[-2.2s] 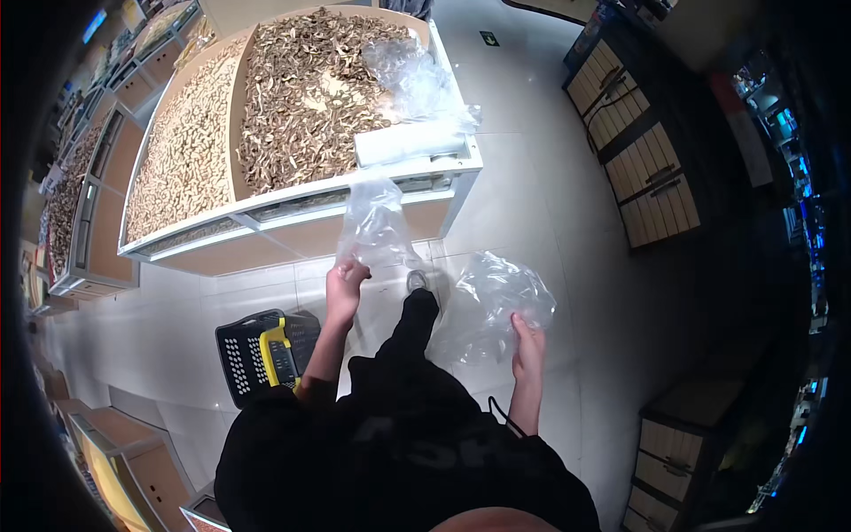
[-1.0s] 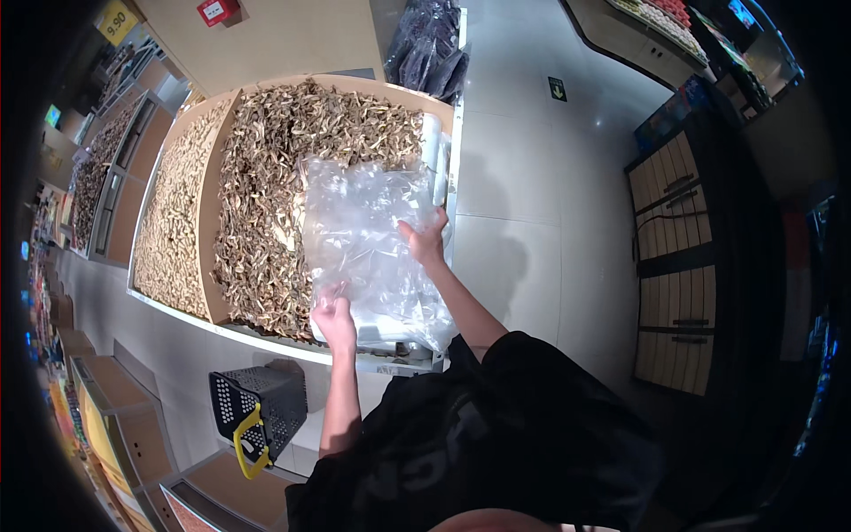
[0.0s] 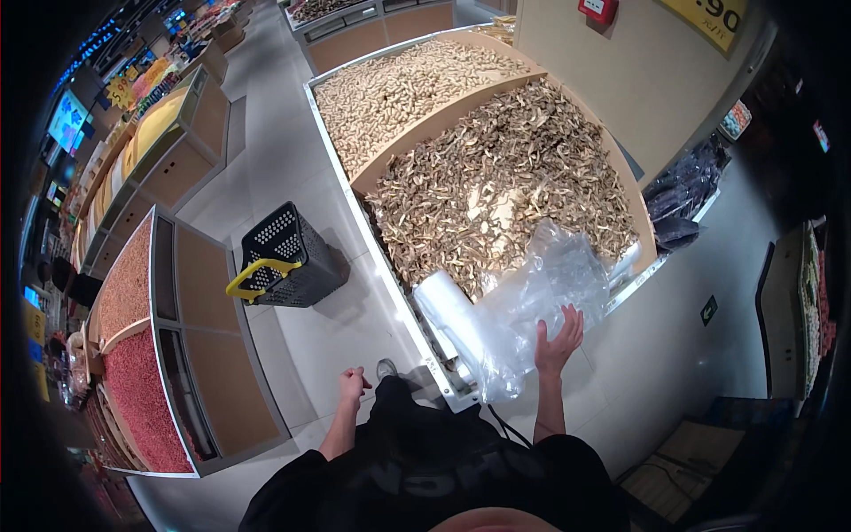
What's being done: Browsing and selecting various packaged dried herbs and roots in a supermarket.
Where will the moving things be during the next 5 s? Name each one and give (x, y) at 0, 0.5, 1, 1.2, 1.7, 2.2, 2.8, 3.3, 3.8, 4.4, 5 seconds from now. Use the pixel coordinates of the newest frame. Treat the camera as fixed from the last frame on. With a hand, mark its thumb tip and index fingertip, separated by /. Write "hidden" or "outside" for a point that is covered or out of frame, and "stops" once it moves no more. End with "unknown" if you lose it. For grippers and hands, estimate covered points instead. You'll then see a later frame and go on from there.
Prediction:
black shopping basket with yellow handle: (293, 259) (293, 259) (286, 253) (288, 253) (277, 215) (271, 180) (263, 146) (262, 123) (257, 106) (256, 88) (257, 72)
left hand: (360, 368)/(362, 376) (247, 312)/(229, 300) (250, 291)/(252, 290) (246, 287)/(247, 286) (236, 231)/(237, 231) (230, 185)/(231, 186) (229, 142)/(229, 144) (233, 112)/(232, 115) (234, 95)/(233, 98) (235, 76)/(234, 78) (238, 60)/(238, 62)
right hand: (541, 324)/(565, 309) (399, 298)/(410, 285) (265, 291)/(260, 262) (263, 272)/(267, 270) (250, 211)/(254, 209) (245, 168)/(249, 167) (243, 126)/(244, 126) (242, 101)/(245, 100) (244, 82)/(246, 82) (245, 67)/(246, 67) (247, 52)/(249, 52)

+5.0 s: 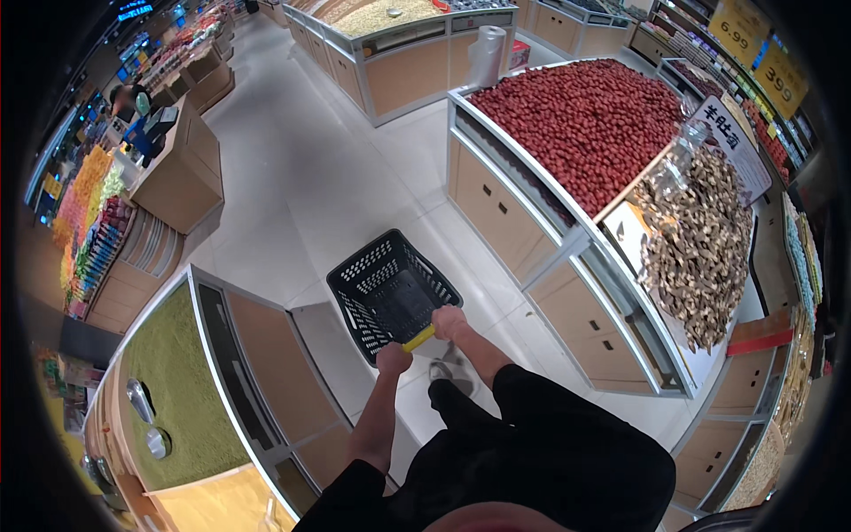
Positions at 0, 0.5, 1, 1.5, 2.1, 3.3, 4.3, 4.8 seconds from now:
black shopping basket with yellow handle: (392, 295) (339, 221) (314, 158) (299, 117) (286, 89) (273, 57) (279, 50) (283, 55)
left hand: (406, 354)/(401, 353) (340, 255)/(334, 257) (301, 177)/(302, 180) (286, 126)/(286, 130) (279, 91)/(278, 94) (265, 57)/(263, 60) (225, 89)/(224, 92) (232, 61)/(233, 63)
right hand: (440, 329)/(440, 323) (365, 235)/(368, 231) (326, 162)/(330, 160) (306, 115)/(309, 116) (294, 82)/(296, 82) (275, 52)/(277, 52) (281, 40)/(283, 38) (283, 42)/(288, 40)

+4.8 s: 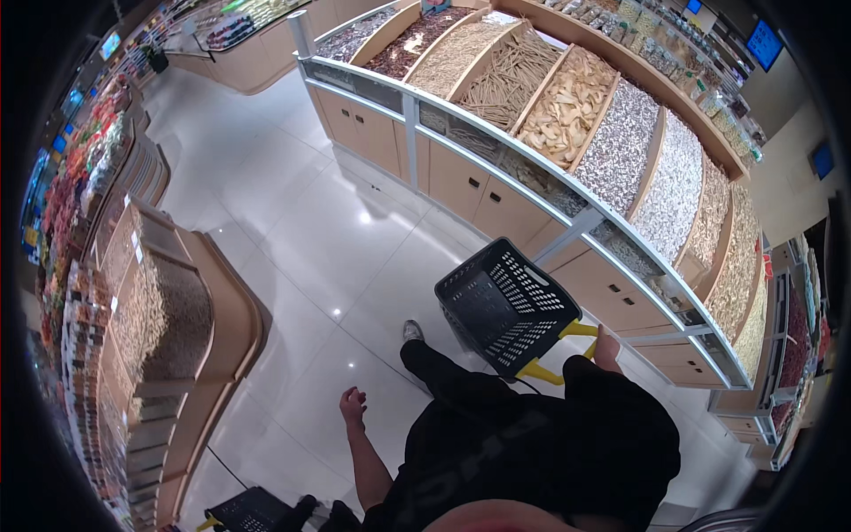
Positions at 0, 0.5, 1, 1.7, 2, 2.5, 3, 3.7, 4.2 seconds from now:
black shopping basket with yellow handle: (508, 309) (512, 287) stops
left hand: (355, 389)/(356, 387) (326, 349)/(327, 353) (302, 234)/(303, 239) (385, 79)/(388, 82) (443, 2)/(445, 2) outside outside outside outside
right hand: (597, 340)/(600, 324) (423, 94)/(384, 70) outside outside (464, 46)/(461, 48) (441, 49)/(441, 50) (457, 12)/(461, 14) outside outside

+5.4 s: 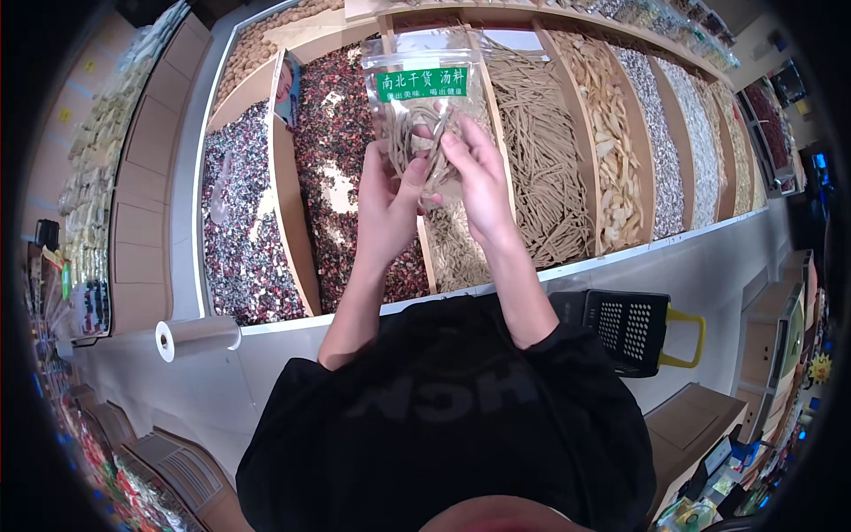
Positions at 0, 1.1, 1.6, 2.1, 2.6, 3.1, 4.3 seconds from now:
green-labeled pouch of dried roots: (423, 122) (411, 149) (421, 140) (421, 141) (422, 141) (429, 145) (508, 126)
left hand: (423, 158)/(411, 145) (385, 164)/(415, 158) (356, 169)/(395, 157) (394, 170)/(408, 169) (396, 171)/(407, 159) (400, 165)/(418, 170) (409, 93)/(416, 80)
right hand: (446, 133)/(439, 107) (433, 163)/(436, 122) (438, 167)/(450, 142) (439, 169)/(451, 143) (442, 168)/(453, 141) (445, 163)/(456, 141) (505, 152)/(508, 129)

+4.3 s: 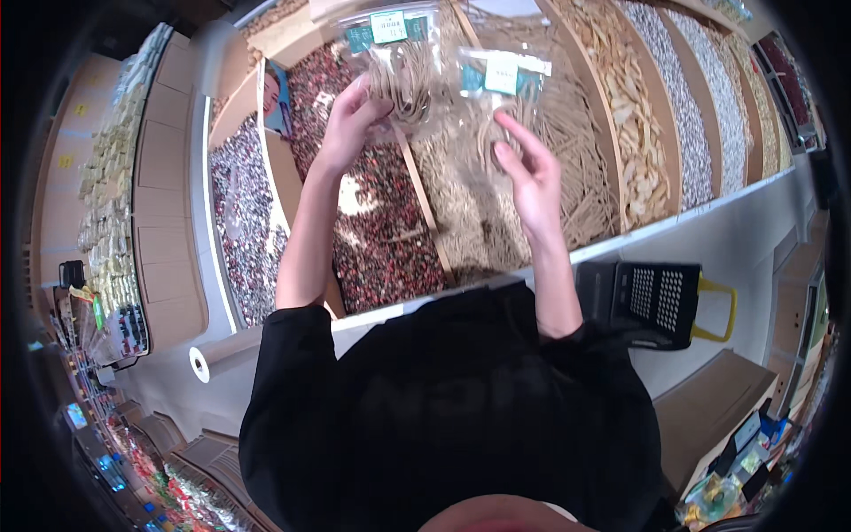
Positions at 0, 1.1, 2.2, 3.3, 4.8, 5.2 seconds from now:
green-labeled pouch of dried roots: (499, 117) (495, 216) (488, 233) (469, 224) outside outside
green-labeled pouch of dried roots: (398, 69) (425, 213) (433, 213) (452, 216) outside outside
left hand: (385, 95)/(392, 76) (426, 227)/(427, 202) (419, 216)/(437, 203) (467, 242)/(450, 207) outside outside
right hand: (499, 147)/(502, 118) (500, 232)/(505, 205) (488, 241)/(490, 210) (476, 241)/(479, 215) outside outside

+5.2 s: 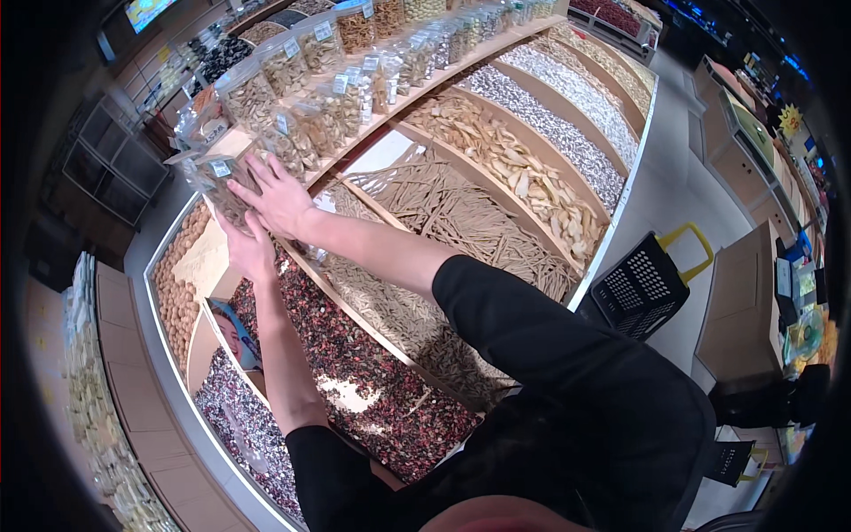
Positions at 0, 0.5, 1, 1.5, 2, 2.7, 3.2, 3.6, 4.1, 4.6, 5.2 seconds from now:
clear pouch of white cubes: hidden hidden hidden hidden (356, 105) (356, 91) (369, 97) (462, 127) (551, 180) (560, 185) (555, 199)
left hand: (252, 211)/(217, 207) (260, 210)/(219, 209) (262, 212)/(211, 215) (251, 267)/(223, 278) (366, 144)/(352, 144) (346, 80)/(329, 96) (354, 76)/(339, 82) (435, 95)/(436, 109) (522, 170)/(524, 173) (570, 197)/(533, 190) (535, 206)/(543, 191)
right hand: (253, 212)/(230, 180) (263, 216)/(239, 191) (335, 242)/(311, 202) (568, 313)/(566, 306) (562, 316)/(557, 320) (590, 260)/(588, 260) (577, 254)/(574, 253) (563, 222)/(556, 215) (557, 170)/(538, 184) (565, 173)/(543, 187) (570, 198)/(553, 181)

